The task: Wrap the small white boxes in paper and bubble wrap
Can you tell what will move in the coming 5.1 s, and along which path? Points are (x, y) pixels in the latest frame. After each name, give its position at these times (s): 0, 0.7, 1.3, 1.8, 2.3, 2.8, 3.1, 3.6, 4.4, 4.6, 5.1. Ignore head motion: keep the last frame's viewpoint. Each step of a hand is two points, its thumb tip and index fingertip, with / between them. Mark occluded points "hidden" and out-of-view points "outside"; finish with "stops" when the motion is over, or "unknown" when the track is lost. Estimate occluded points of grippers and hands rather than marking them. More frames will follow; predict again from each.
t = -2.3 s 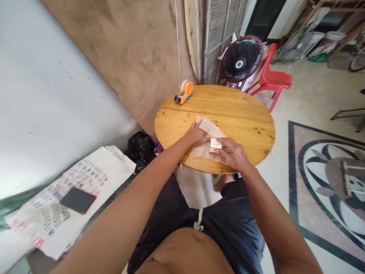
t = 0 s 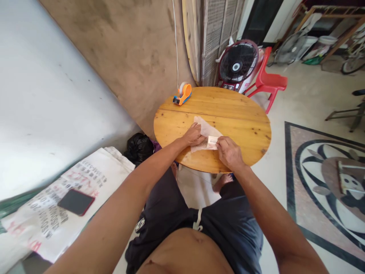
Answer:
translucent bubble wrap sheet: (206, 136) (209, 135) (213, 131) (212, 136) (213, 138) (213, 139) (213, 140) (214, 139) (213, 138) (214, 139) (215, 133)
left hand: (204, 137)/(207, 134) (209, 144)/(212, 143) (208, 145)/(214, 139) (210, 146)/(215, 138) (211, 147)/(216, 125) (211, 146)/(216, 135) (210, 146)/(215, 136) (210, 146)/(215, 137) (209, 144)/(214, 141) (208, 141)/(214, 138) (209, 134)/(210, 136)
right hand: (218, 145)/(215, 146) (218, 143)/(216, 145) (221, 138)/(222, 129) (212, 146)/(210, 137) (213, 146)/(214, 132) (218, 138)/(213, 136) (220, 139)/(222, 136) (225, 140)/(223, 138) (220, 138)/(219, 135) (223, 137)/(224, 137) (229, 130)/(229, 133)

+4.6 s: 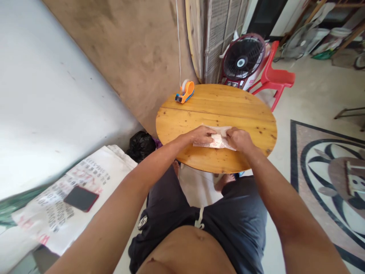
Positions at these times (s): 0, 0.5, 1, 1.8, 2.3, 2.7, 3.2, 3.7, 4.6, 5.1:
translucent bubble wrap sheet: (217, 139) (218, 132) (217, 132) (217, 129) (216, 132) (218, 134) (216, 132) stops
left hand: (211, 141)/(217, 138) (212, 133)/(213, 135) (212, 131)/(213, 131) (213, 130)/(214, 128) (218, 149)/(220, 134) (220, 146)/(220, 135) (221, 147)/(224, 135) (223, 142)/(221, 140) (222, 144)/(222, 136) (220, 146)/(221, 137)
right hand: (226, 136)/(227, 136) (233, 129)/(233, 132) (233, 130)/(234, 132) (216, 140)/(214, 133) (218, 143)/(218, 135) (230, 134)/(237, 126) (224, 132)/(234, 129) (231, 136)/(237, 137) (229, 136)/(238, 134) (230, 134)/(231, 134)

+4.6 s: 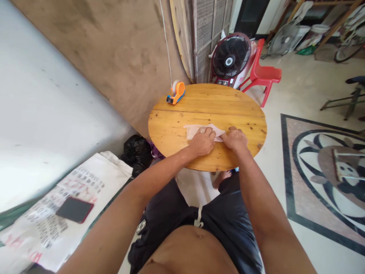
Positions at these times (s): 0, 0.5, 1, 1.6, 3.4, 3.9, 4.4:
left hand: (214, 142)/(214, 135) (212, 144)/(213, 135) (210, 138)/(213, 132) (209, 132)/(214, 129) (209, 116)/(208, 110) (209, 114)/(208, 109) (209, 116)/(211, 113)
right hand: (221, 134)/(230, 131) (222, 132)/(223, 132) (221, 129)/(221, 130) (213, 124)/(213, 125) (208, 133)/(203, 133) (209, 135)/(203, 132) (206, 138)/(204, 130)

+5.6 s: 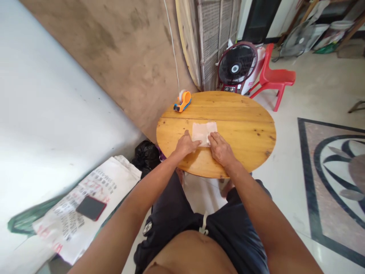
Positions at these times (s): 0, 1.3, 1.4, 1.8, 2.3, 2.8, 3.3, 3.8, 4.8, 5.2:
translucent bubble wrap sheet: (204, 134) (204, 134) (205, 134) (205, 134) (208, 131) stops
left hand: (200, 142)/(188, 132) (197, 140)/(195, 140) (199, 138)/(196, 140) (204, 140)/(201, 141) (204, 135)/(204, 139) (207, 133)/(208, 135) (212, 135)/(212, 138) (210, 138)/(214, 137) (207, 143)/(210, 139) (208, 139)/(211, 137)

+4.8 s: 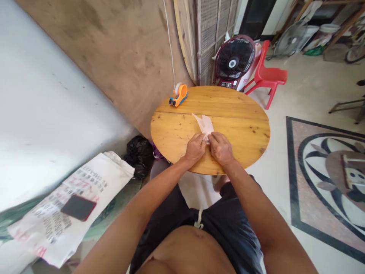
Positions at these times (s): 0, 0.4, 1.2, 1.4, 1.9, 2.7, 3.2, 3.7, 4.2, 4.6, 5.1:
left hand: (204, 139)/(207, 136) (206, 136)/(208, 133) (215, 145)/(215, 135) (214, 145)/(215, 135) (212, 145)/(214, 134) (212, 145)/(213, 135) (211, 145)/(214, 135) (211, 144)/(214, 135) stops
right hand: (211, 142)/(207, 136) (211, 143)/(206, 136) (216, 144)/(210, 139) (217, 131)/(216, 125) (207, 124)/(208, 126) (212, 123)/(215, 122) (208, 125)/(214, 122) (209, 119)/(212, 118) (207, 118)/(209, 113) (209, 117)/(209, 113) (212, 123)/(212, 117)

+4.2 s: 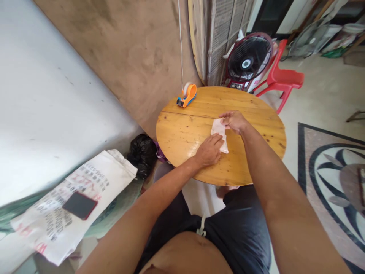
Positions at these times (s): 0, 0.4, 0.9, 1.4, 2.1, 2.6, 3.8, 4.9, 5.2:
translucent bubble wrap sheet: (220, 133) (220, 133) (222, 137) (222, 142) (221, 145) (222, 145) stops
left hand: (220, 151)/(225, 143) (219, 149)/(224, 143) (220, 149)/(224, 141) (220, 148)/(222, 144) (219, 145)/(219, 131) (218, 146)/(221, 145) stops
right hand: (217, 122)/(220, 117) (220, 122)/(220, 117) (224, 129)/(224, 123) (224, 140)/(223, 134) (227, 145)/(221, 141) (223, 151)/(222, 145) (224, 154)/(219, 152) (225, 151)/(223, 143) (223, 152)/(223, 141)

